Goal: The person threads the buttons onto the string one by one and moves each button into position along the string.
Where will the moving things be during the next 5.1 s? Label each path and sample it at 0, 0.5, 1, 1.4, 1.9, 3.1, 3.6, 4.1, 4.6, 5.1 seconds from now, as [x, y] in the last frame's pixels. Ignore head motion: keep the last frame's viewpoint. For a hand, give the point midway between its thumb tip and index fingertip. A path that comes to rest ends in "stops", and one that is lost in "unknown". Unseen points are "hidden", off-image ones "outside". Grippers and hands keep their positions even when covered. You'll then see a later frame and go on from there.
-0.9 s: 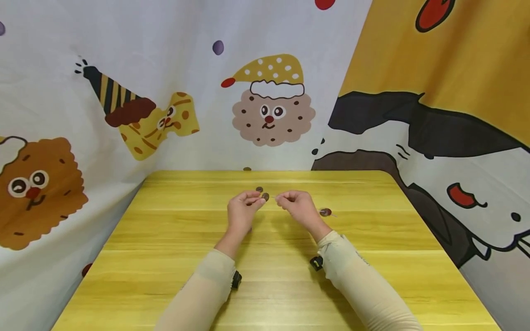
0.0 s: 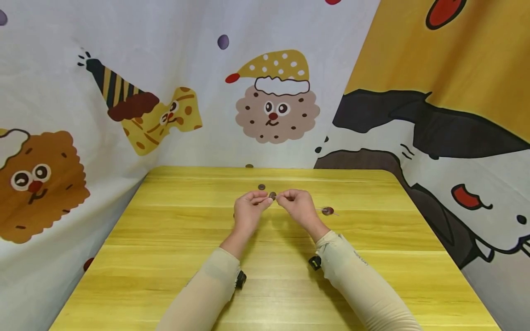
dark brown button: [272, 195] [274, 196] [276, 200] [277, 203] [275, 202] [289, 203] [299, 204] [315, 208] [322, 209] [325, 211]
thin translucent string: hidden hidden hidden hidden hidden [279, 202] [285, 203] [292, 205] stops
right hand: [278, 199] [277, 200] [278, 200] [278, 203] [275, 202] [288, 204] [298, 205] [315, 209] [322, 210] [326, 211]

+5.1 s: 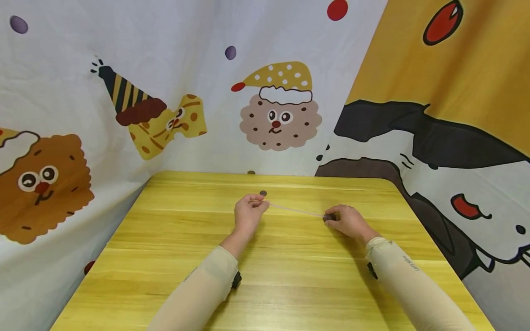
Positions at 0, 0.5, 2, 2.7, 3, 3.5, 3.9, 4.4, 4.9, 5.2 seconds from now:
dark brown button: [263, 193] [263, 193] [263, 193] [264, 194] [266, 206] [263, 218] [265, 219] [266, 209] [272, 203] [272, 203]
thin translucent string: [296, 211] [295, 212] [277, 205] [279, 207] [279, 208] [281, 208] [281, 208] [280, 208] [277, 206] [276, 206]
left hand: [268, 201] [269, 202] [258, 195] [267, 201] [269, 213] [266, 217] [268, 217] [269, 206] [271, 202] [271, 202]
right hand: [327, 218] [326, 213] [279, 208] [281, 209] [282, 210] [284, 210] [283, 211] [283, 209] [278, 208] [278, 208]

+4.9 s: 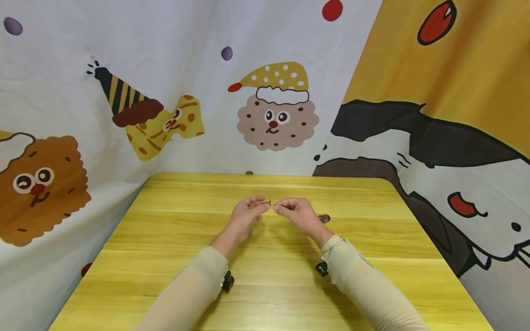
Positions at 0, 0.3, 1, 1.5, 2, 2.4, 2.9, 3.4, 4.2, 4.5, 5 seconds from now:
dark brown button: [269, 203] [270, 203] [274, 205] [274, 205] [273, 204] [273, 204] [273, 204] [274, 204] [303, 212] [311, 215] [317, 219]
thin translucent string: [274, 206] [274, 206] hidden hidden hidden hidden hidden hidden [285, 209] [288, 210] [290, 212]
right hand: [276, 208] [275, 208] [275, 209] [274, 210] [274, 209] [275, 210] [274, 209] [277, 207] [307, 215] [314, 218] [323, 219]

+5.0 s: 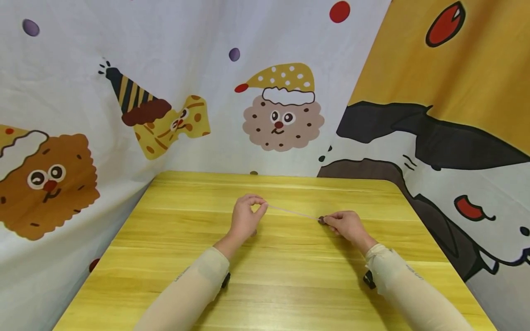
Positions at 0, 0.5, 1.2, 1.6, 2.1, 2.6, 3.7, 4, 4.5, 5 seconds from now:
thin translucent string: [294, 212] [293, 213] [274, 207] [272, 205] [274, 204] [276, 205] [277, 203] stops
left hand: [269, 206] [270, 206] [271, 205] [272, 205] [260, 202] [243, 218] [244, 224] [244, 224] [244, 224] [241, 221]
right hand: [327, 220] [331, 204] [274, 204] [274, 207] [277, 207] [278, 208] [278, 205] stops

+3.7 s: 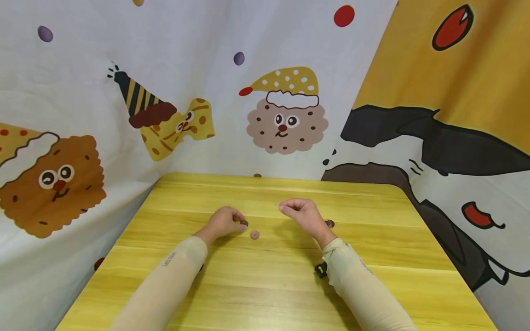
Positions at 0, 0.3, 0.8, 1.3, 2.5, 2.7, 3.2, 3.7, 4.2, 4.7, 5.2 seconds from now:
dark brown button: [244, 223] [245, 223] [245, 224] [244, 221] [265, 203] [266, 203] [270, 204] [272, 202] [274, 203] [276, 204] [279, 205]
left hand: [246, 226] [247, 226] [247, 227] [244, 223] [266, 205] [267, 204] [269, 205] [271, 204] [272, 205] [274, 205] [278, 208]

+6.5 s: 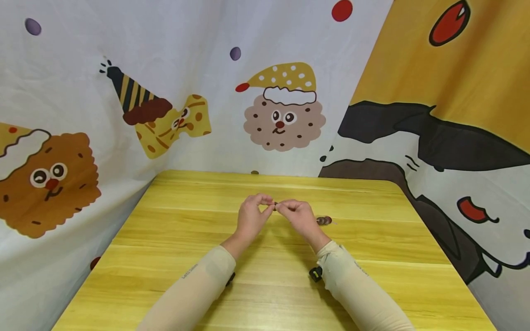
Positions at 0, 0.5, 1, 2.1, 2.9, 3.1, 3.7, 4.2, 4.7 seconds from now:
dark brown button: [276, 205] [276, 206] [277, 207] [308, 220] [319, 221] hidden hidden hidden hidden
thin translucent string: hidden hidden hidden [288, 212] [292, 212] [292, 211] [274, 207] stops
left hand: [275, 204] [275, 204] [275, 205] [269, 201] [268, 202] [269, 202] [271, 203] [272, 203] [254, 213]
right hand: [277, 207] [275, 212] [276, 209] [310, 223] [321, 221] [318, 214] [274, 208] [278, 209] [279, 212]

